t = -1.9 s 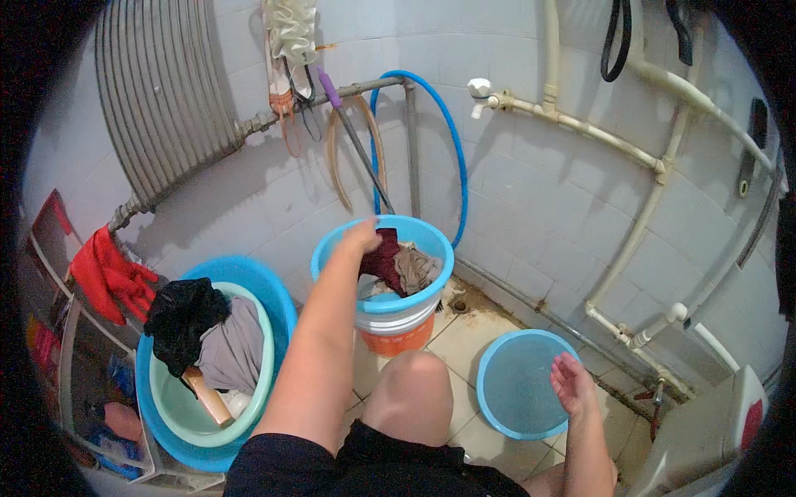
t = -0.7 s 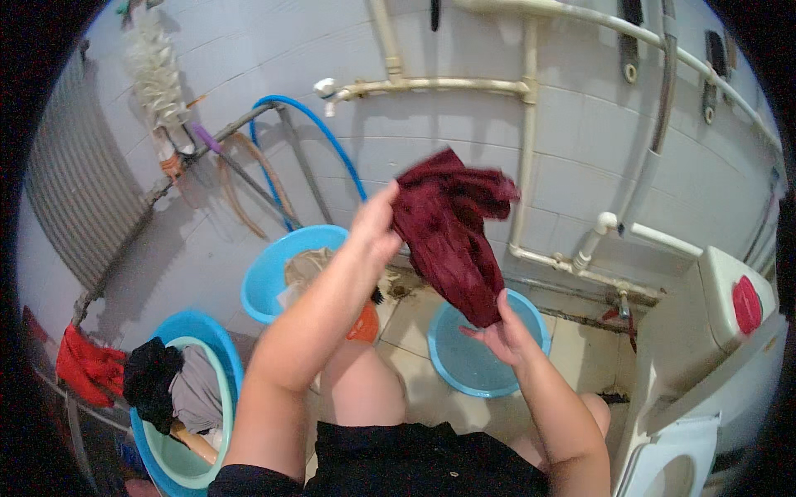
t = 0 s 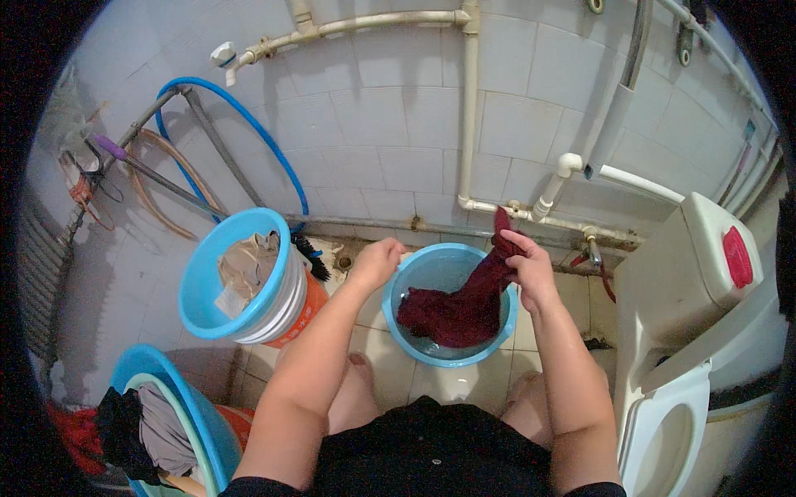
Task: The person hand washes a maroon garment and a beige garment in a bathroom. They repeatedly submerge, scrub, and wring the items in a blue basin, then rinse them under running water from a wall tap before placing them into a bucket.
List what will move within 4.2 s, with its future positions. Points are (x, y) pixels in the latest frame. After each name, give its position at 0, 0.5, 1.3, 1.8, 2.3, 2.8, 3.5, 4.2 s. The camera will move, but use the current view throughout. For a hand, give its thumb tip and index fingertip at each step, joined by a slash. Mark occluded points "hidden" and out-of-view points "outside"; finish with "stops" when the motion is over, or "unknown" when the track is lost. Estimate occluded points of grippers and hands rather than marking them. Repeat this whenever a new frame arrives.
maroon garment: (466, 304) (484, 262) (441, 234) (476, 290) (463, 299) (463, 259) (423, 278) (448, 259)
left hand: (401, 251)/(401, 252) (441, 278)/(438, 267) (397, 205)/(398, 194) (444, 343)/(449, 327) (463, 276)/(454, 238) (414, 202)/(421, 198) (386, 201)/(406, 199) (369, 187)/(395, 180)
right hand: (507, 262)/(502, 233) (550, 230)/(556, 190) (547, 231)/(549, 210) (562, 222)/(550, 217) (514, 253)/(507, 248) (548, 224)/(549, 193) (465, 300)/(470, 274) (485, 273)/(483, 261)

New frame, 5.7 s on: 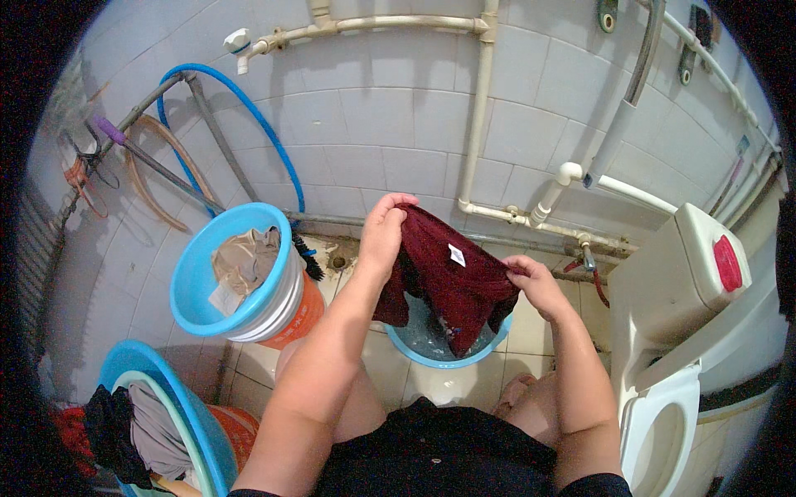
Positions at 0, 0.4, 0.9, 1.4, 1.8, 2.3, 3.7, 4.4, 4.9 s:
maroon garment: (453, 280) (460, 267) (451, 295) (446, 308) (461, 313) (476, 271) (470, 288) (460, 278) (489, 309)
left hand: (402, 214)/(413, 200) (421, 216)/(426, 206) (433, 238)/(434, 223) (367, 211)/(367, 202) (373, 223)/(372, 207) (375, 223)/(368, 200) (371, 218)/(368, 202) (360, 213)/(360, 198) (361, 228)/(361, 206)
right hand: (508, 276)/(500, 264) (509, 244)/(508, 229) (467, 267)/(471, 252) (446, 335)/(431, 314) (462, 336)/(462, 333) (523, 223)/(513, 204) (490, 267)/(485, 257) (489, 236)/(488, 215) (464, 333)/(460, 324)

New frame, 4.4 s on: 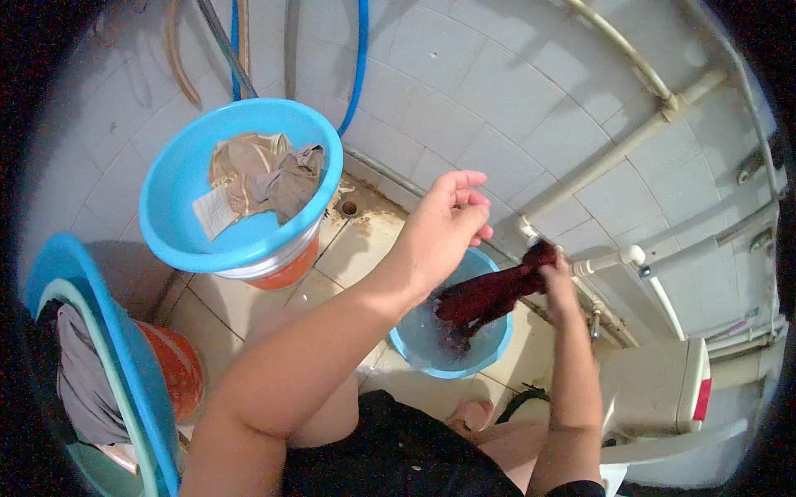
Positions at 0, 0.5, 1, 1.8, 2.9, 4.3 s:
maroon garment: (488, 294) (479, 323) (473, 309) (465, 310) (458, 317) (433, 313)
left hand: (484, 206)/(480, 182) (480, 227)/(480, 194) (490, 225)/(489, 195) (484, 211)/(479, 187) (477, 219)/(479, 192) (469, 208)/(469, 194)
right hand: (538, 270)/(543, 247) (445, 335)/(444, 324) (513, 295)/(507, 283) (501, 297)/(505, 268) (497, 306)/(495, 298) (432, 326)/(431, 313)

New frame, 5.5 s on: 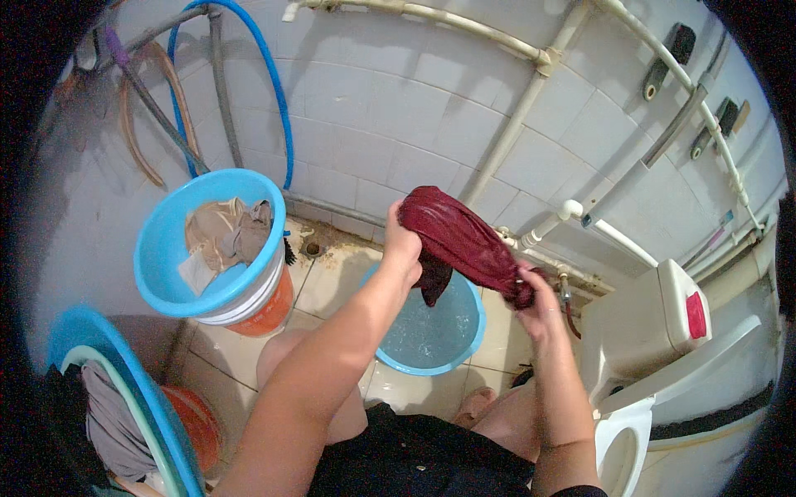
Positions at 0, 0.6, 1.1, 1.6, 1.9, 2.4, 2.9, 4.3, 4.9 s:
maroon garment: (460, 242) (455, 242) (468, 269) (467, 269) (467, 272) (460, 289) (447, 285) (451, 307) (464, 291)
left hand: (423, 210)/(423, 201) (440, 226)/(442, 214) (416, 216)/(446, 230) (459, 237)/(452, 216) (464, 243)/(460, 220) (469, 263)/(467, 244) (415, 262)/(399, 248) (431, 228)/(426, 212) (427, 218)/(428, 207)
right hand: (524, 270)/(518, 259) (506, 263)/(482, 256) (507, 283)/(507, 241) (482, 280)/(487, 264) (489, 261)/(477, 258) (472, 264)/(459, 261) (495, 269)/(490, 268) (484, 286)/(477, 278) (494, 247)/(508, 238)

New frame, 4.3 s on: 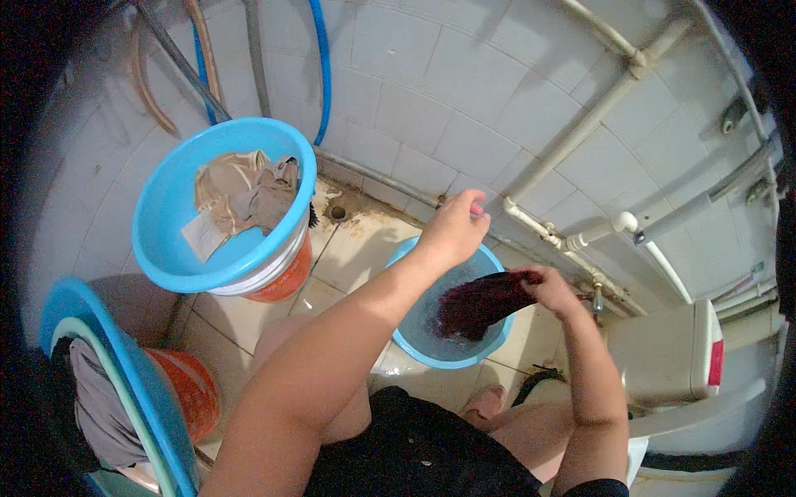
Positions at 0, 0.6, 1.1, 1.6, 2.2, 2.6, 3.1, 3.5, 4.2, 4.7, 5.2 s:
maroon garment: (483, 302) (508, 293) (454, 306) (450, 315) (601, 268) (522, 248) (509, 242) (521, 282) (506, 292) (484, 308) (465, 292)
left hand: (483, 216)/(478, 196) (484, 207)/(485, 192) (478, 215)/(478, 202) (462, 245)/(461, 224) (508, 302)/(511, 255) (497, 198)/(503, 198) (504, 212)/(511, 212) (477, 290)/(478, 253) (526, 239)/(520, 230) (507, 262)/(490, 256) (465, 254)/(455, 235)
right hand: (522, 285)/(515, 275) (550, 251)/(564, 243) (439, 333)/(446, 303) (468, 306)/(467, 299) (705, 252)/(700, 236) (581, 284)/(565, 280) (541, 270)/(508, 255) (574, 267)/(567, 259) (538, 272)/(526, 266) (514, 277)/(499, 276) (506, 285)/(516, 272)

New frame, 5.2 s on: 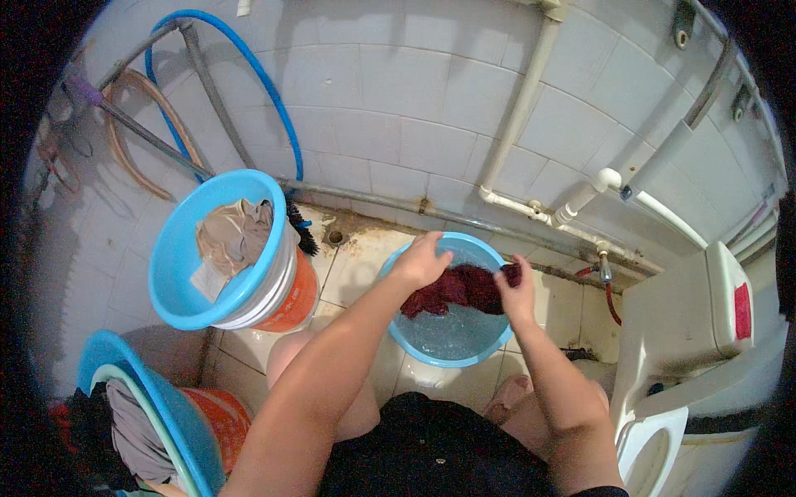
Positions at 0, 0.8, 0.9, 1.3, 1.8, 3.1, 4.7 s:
maroon garment: (460, 288) (443, 307) (443, 304) (521, 283) (472, 288) (478, 286) (453, 298)
left hand: (447, 251)/(436, 235) (428, 213)/(422, 198) (429, 212)/(426, 196) (441, 214)/(444, 200) (433, 203)/(434, 191) stops
right hand: (499, 274)/(508, 259) (455, 330)/(449, 324) (469, 317)/(461, 312) (574, 202)/(591, 189) (495, 258)/(500, 211) (529, 268)/(547, 219) (488, 266)/(492, 244)

